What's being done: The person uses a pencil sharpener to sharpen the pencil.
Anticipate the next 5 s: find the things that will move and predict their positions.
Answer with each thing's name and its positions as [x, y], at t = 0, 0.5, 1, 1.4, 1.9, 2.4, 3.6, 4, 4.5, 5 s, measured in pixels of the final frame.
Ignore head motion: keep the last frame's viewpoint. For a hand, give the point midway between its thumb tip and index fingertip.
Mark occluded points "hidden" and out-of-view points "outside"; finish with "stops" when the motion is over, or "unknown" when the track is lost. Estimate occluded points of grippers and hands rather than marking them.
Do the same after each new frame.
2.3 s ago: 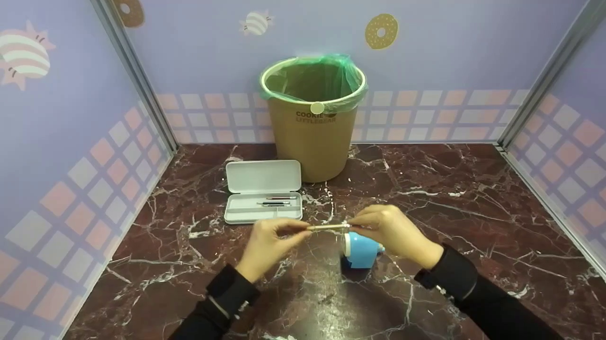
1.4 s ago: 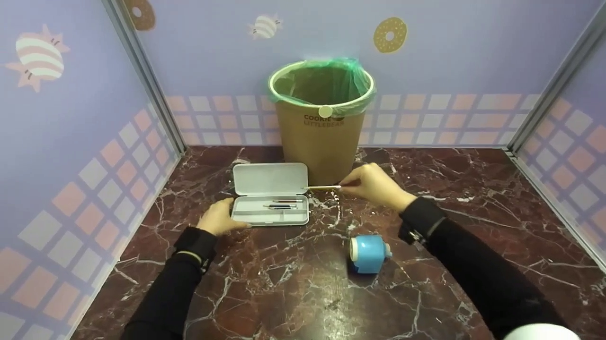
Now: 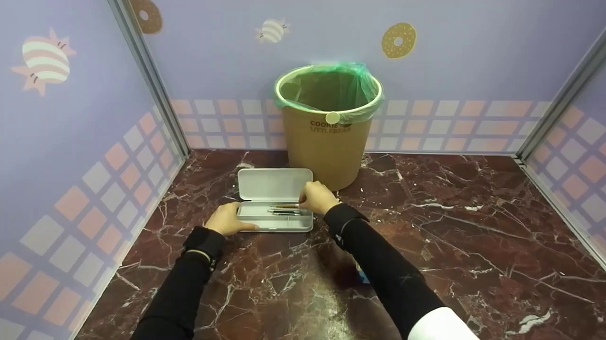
blue hand-crank pencil sharpener: [363, 274] [363, 274] [363, 274] [363, 274] [363, 274] [363, 274] [385, 270] [385, 271] [386, 254] [383, 244]
left hand: [249, 212] [249, 211] [249, 211] [249, 212] [249, 212] [249, 211] [248, 211] [255, 210] [319, 235] [352, 238]
right hand: [297, 203] [299, 204] [299, 203] [299, 203] [302, 201] [311, 199] [374, 256] [373, 256] [376, 239] [378, 227]

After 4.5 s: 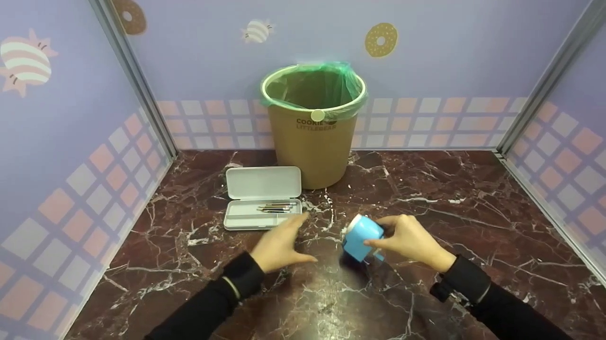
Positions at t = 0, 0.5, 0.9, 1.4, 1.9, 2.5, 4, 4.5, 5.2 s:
blue hand-crank pencil sharpener: [362, 238] [359, 228] [356, 228] [354, 225] [353, 235] [360, 256] [350, 251] stops
left hand: [308, 231] [339, 233] [343, 232] [339, 227] [337, 236] [344, 250] stops
right hand: [363, 233] [364, 221] [362, 222] [362, 221] [372, 224] [365, 242] [350, 246] [352, 247] [353, 253]

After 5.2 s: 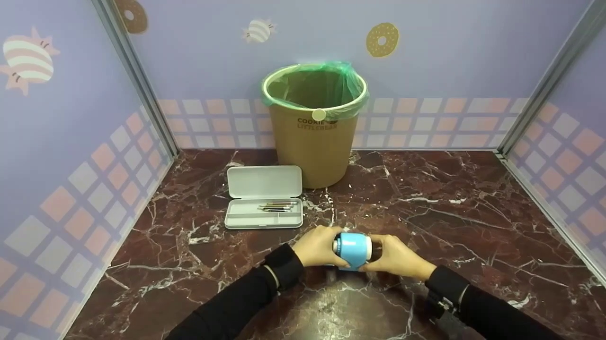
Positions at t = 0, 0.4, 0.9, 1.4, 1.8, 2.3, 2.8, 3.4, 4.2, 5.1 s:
translucent shavings drawer: hidden hidden hidden hidden hidden [367, 264] [373, 261] [389, 249] [381, 119] [343, 85]
right hand: [354, 252] [356, 254] [357, 255] [358, 256] [358, 256] [359, 254] [371, 252] [393, 243] [381, 117] [341, 86]

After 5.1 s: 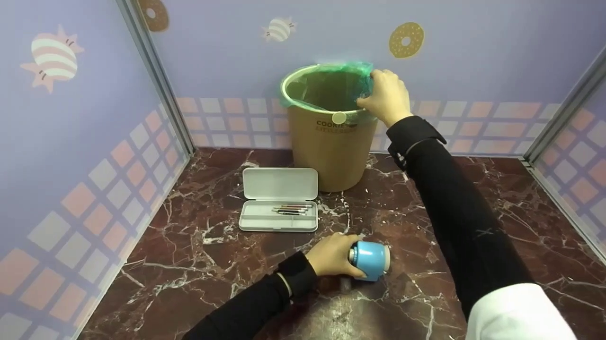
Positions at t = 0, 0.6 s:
translucent shavings drawer: [365, 87] [349, 99]
right hand: [363, 88] [343, 78]

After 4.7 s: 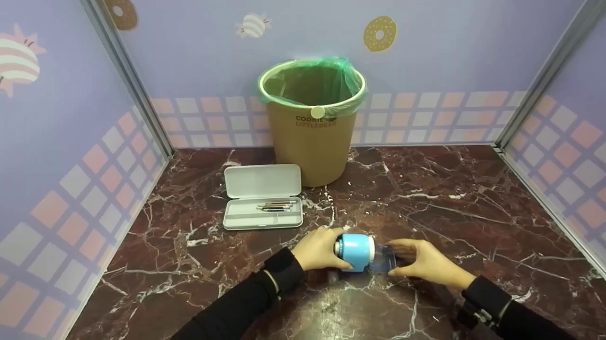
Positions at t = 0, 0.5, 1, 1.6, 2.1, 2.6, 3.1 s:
blue hand-crank pencil sharpener: [355, 252] [356, 252] [356, 252] [355, 252] [355, 252] [356, 252] [367, 232]
translucent shavings drawer: [383, 260] [377, 260] [371, 264] hidden hidden hidden hidden
left hand: [347, 249] [347, 250] [347, 249] [348, 247] [348, 249] [348, 249] [341, 230]
right hand: [385, 253] [377, 252] [364, 252] [358, 253] [356, 253] [353, 252] [370, 236]

